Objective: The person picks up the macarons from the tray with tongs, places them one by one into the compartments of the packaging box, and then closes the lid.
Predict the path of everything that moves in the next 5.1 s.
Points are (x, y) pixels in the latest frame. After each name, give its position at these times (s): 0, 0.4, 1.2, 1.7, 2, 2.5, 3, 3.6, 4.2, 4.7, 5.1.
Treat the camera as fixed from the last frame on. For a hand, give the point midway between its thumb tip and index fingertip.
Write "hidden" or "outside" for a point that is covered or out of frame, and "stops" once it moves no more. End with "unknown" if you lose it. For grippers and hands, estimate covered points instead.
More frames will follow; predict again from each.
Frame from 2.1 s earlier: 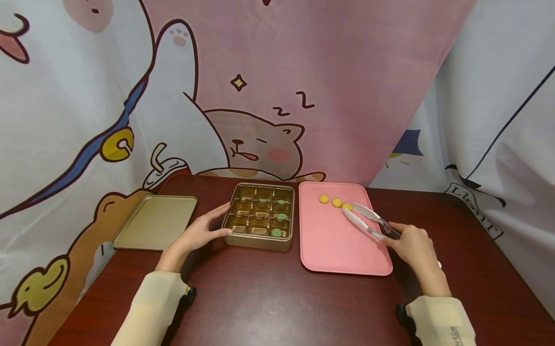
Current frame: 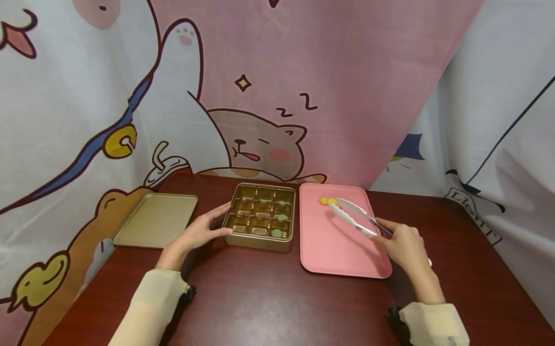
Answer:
white-tipped metal tongs: (371, 226) (362, 223) (339, 219) (321, 220) (309, 220) (314, 222) (354, 218) (371, 225) (372, 226) (372, 228) (364, 229)
yellow macaron: (332, 201) (323, 200) (299, 198) (281, 201) (268, 203) (262, 217) stops
right hand: (381, 228) (373, 225) (349, 221) (331, 222) (317, 222) (324, 221) (361, 218) (381, 227) (380, 228) (384, 232) (377, 232)

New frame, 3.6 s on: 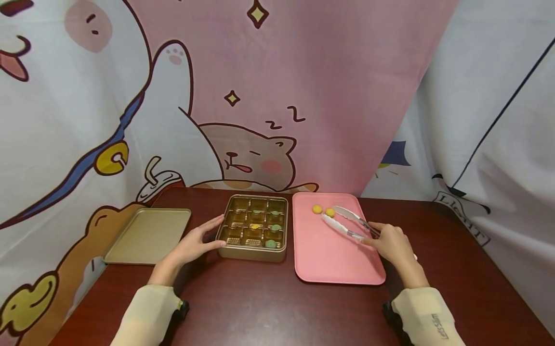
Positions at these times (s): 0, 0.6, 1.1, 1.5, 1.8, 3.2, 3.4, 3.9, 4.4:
white-tipped metal tongs: (362, 231) (363, 231) (364, 233) (355, 234) (348, 234) (294, 245) (296, 242) (312, 228) (339, 219)
yellow macaron: (330, 212) (329, 213) (327, 213) (319, 216) (309, 218) (253, 242) stops
right hand: (372, 232) (372, 233) (376, 237) (369, 238) (361, 238) (303, 247) (305, 244) (328, 233) (357, 223)

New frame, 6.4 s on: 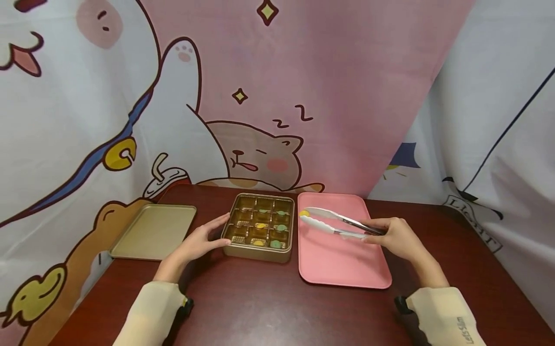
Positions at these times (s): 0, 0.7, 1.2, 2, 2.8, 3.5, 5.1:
white-tipped metal tongs: (345, 227) (306, 229) (287, 233) (300, 227) (383, 225) (418, 236) (427, 244)
yellow macaron: (304, 213) (266, 220) (243, 227) (237, 239) stops
right hand: (368, 231) (330, 234) (306, 236) (321, 232) (402, 231) (438, 244) (321, 227)

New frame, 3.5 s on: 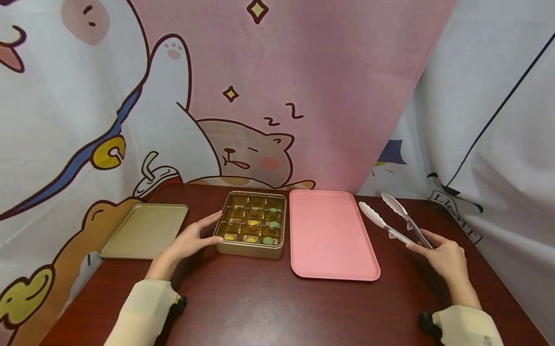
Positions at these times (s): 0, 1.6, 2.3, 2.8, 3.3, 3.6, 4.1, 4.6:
gold square tin lid: (145, 231) (145, 231) (149, 230) (158, 229) (164, 234) (163, 228) (193, 204) (241, 187)
left hand: (228, 226) (184, 213) (126, 228) (123, 234) unknown
right hand: (423, 237) (312, 223) (200, 263) (192, 252) (194, 248) (200, 240) (236, 215) (281, 200)

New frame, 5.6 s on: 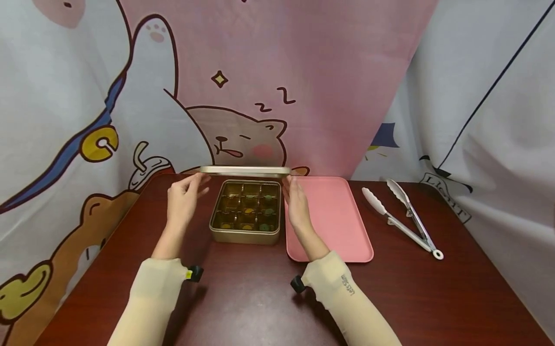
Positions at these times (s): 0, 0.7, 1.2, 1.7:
gold square tin lid: (245, 171) (245, 194) (248, 203) (248, 205)
left hand: (209, 173) (217, 191) (221, 202) (220, 206)
right hand: (298, 175) (287, 192) (286, 203) (286, 206)

